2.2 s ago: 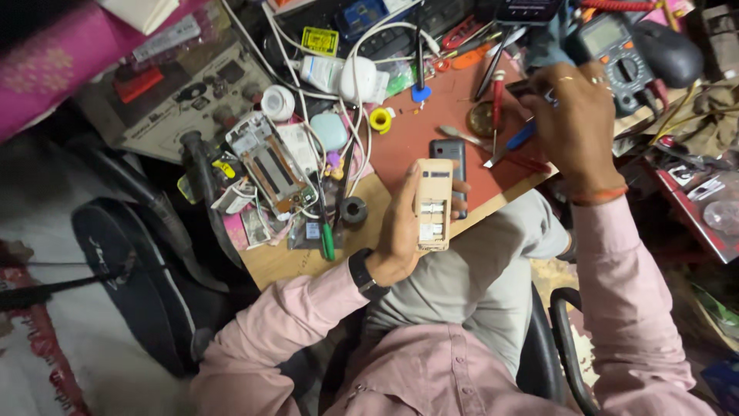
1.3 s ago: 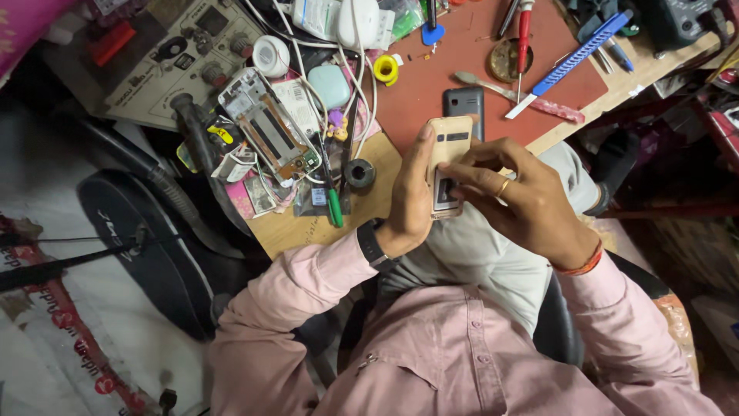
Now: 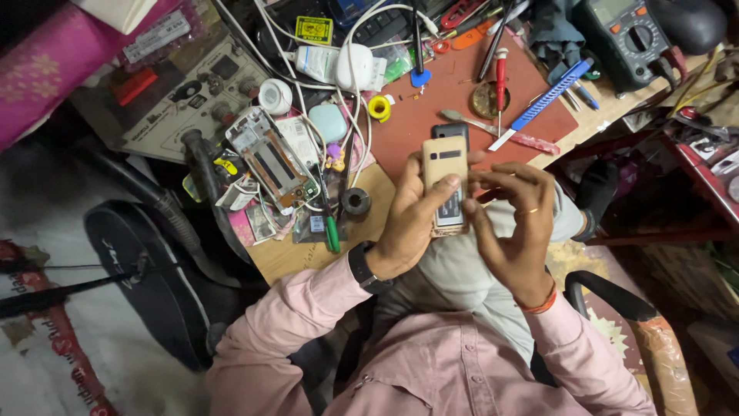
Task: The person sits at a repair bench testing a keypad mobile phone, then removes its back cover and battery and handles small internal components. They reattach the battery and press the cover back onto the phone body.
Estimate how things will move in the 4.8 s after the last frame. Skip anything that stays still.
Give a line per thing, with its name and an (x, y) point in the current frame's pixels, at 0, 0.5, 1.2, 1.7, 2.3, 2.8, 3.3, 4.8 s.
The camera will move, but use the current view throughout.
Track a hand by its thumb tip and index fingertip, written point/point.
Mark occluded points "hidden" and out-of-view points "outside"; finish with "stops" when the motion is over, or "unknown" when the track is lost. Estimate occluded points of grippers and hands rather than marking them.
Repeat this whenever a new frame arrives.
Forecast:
gold keypad phone: (446, 185) (457, 189) (406, 165) (407, 165) (417, 169) (423, 172) (436, 180) (455, 196)
phone battery: (449, 207) (458, 210) (417, 184) (418, 184) (427, 184) hidden hidden hidden
black phone back cover: (451, 134) (451, 134) (448, 168) (459, 171) (486, 167) (430, 172) (442, 179) (469, 194)
left hand: (451, 178)/(450, 150) (462, 191)/(469, 148) (406, 155)/(401, 129) (396, 154)/(402, 130) (396, 157)/(409, 133) (426, 169)/(426, 142) (435, 172)/(441, 145) (420, 194)/(421, 168)
right hand: (471, 201)/(486, 174) (502, 192)/(525, 173) (432, 192)/(463, 135) (452, 195)/(474, 149) (480, 198)/(504, 146) (427, 206)/(452, 155) (484, 170)/(490, 150) (476, 210)/(493, 194)

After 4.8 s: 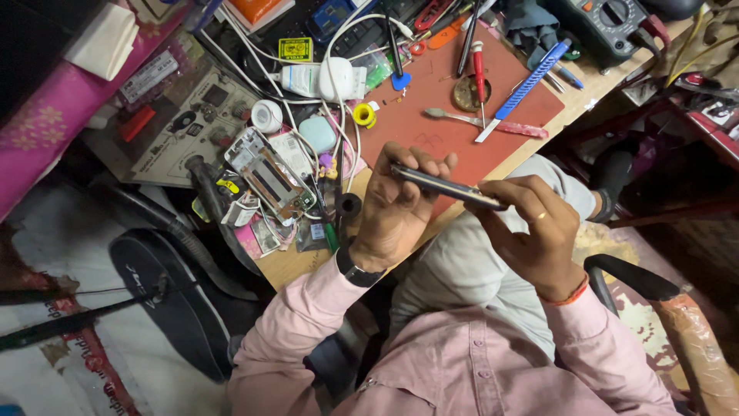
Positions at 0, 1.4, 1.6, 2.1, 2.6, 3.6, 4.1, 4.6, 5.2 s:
gold keypad phone: (448, 190) (455, 221) (455, 224) (457, 211) (454, 209) (453, 224) (408, 169) (415, 164) (412, 164)
black phone back cover: (448, 185) (455, 218) (456, 221) (457, 215) (455, 203) (454, 218) (408, 169) (415, 164) (401, 125)
blue-grey cloth: (530, 23) (530, 23) (530, 23) (530, 23) (530, 23) (530, 23) (530, 23) (467, 96) (415, 155)
left hand: (411, 191)/(411, 166) (418, 228)/(412, 201) (428, 234)/(415, 207) (440, 223)/(434, 189) (446, 228)/(427, 191) (443, 230)/(422, 204) (381, 155)/(430, 146) (391, 151)/(426, 139) (381, 160)/(418, 142)
right hand: (473, 202)/(486, 184) (452, 237)/(474, 208) (452, 239)/(474, 209) (469, 221)/(480, 205) (470, 246)/(487, 204) (484, 238)/(479, 215) (496, 160)/(500, 143) unknown

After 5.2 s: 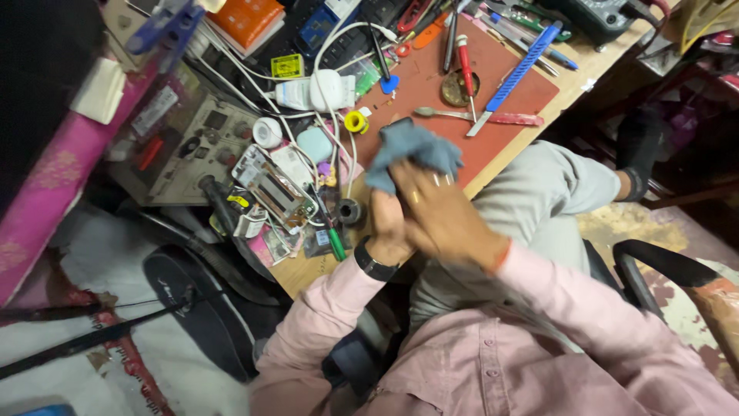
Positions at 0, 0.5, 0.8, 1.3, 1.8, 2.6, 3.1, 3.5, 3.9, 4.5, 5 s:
gold keypad phone: (415, 162) (413, 162) (412, 162) (426, 172) (422, 172) (453, 171) (450, 174) (449, 170) (430, 179) (426, 170) (426, 177)
black phone back cover: (401, 125) (408, 148) (412, 162) hidden hidden hidden hidden hidden hidden hidden hidden
blue-grey cloth: (413, 154) (424, 146) (452, 185) (538, 198) (461, 89) (461, 89) (461, 89) (461, 89) (461, 89) (477, 198) (467, 192)
left hand: (383, 161)/(419, 140) (383, 159)/(422, 150) (386, 149)/(426, 133) (423, 160)/(424, 144) (413, 161)/(395, 123) (446, 193)/(406, 130) (446, 195)/(407, 133) (423, 178)/(404, 134) (415, 167)/(408, 129) (423, 167)/(401, 126) (426, 175)/(406, 137)
right hand: (399, 233)/(402, 171) (399, 222)/(402, 164) (455, 222)/(450, 206) (558, 181)/(561, 160) (479, 184)/(480, 161) (498, 199)/(498, 168) (492, 198)/(492, 170) (485, 205)/(488, 179) (470, 130)/(480, 95) (500, 187)/(502, 173) (476, 196)/(475, 184)

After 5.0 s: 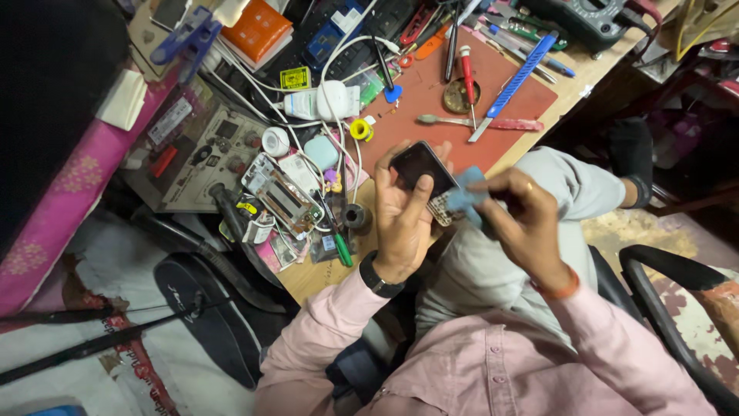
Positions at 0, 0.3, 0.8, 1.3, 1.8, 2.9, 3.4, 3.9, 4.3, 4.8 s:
gold keypad phone: (430, 183) (442, 191) (477, 208) (465, 191) (455, 198) (460, 216) (461, 217) (464, 218) stops
blue-grey cloth: (470, 196) (499, 230) (538, 196) (515, 207) (486, 243) (522, 217) (522, 220) (522, 229) (525, 222) (523, 218)
left hand: (430, 181)/(409, 144) (440, 185)/(415, 149) (474, 215)/(474, 191) (457, 196)/(462, 180) (454, 194)/(454, 179) (465, 226)/(449, 194) (466, 226)/(451, 196) (467, 226)/(453, 197) (467, 227)/(454, 200) (471, 229)/(461, 201)
right hand: (479, 202)/(478, 189) (507, 213)/(510, 199) (541, 180)/(547, 168) (524, 207)/(538, 194) (501, 233)/(496, 220) (482, 201)/(494, 187) (489, 202)/(495, 192) (499, 204)/(499, 196) (499, 200)/(500, 195) (501, 197)/(501, 194)

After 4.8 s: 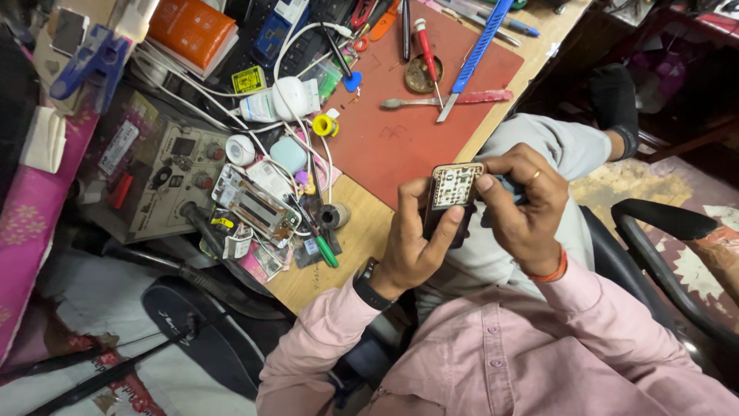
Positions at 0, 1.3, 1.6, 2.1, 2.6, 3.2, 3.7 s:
gold keypad phone: (453, 203) (464, 204) (467, 202) (465, 200) (457, 204) (451, 208) (439, 196)
blue-grey cloth: (503, 196) (517, 212) (519, 206) (507, 212) (508, 214) (512, 213) (509, 9)
left hand: (456, 211)/(442, 184) (464, 212)/(461, 187) (468, 211)/(467, 183) (466, 206)/(471, 186) (468, 207)/(467, 186) (466, 202)/(458, 192) (449, 171)/(444, 169)
right hand: (482, 175)/(482, 171) (502, 192)/(498, 185) (497, 186)/(499, 182) (497, 186)/(494, 184) (491, 193)/(489, 186) (486, 191)/(482, 186) outside

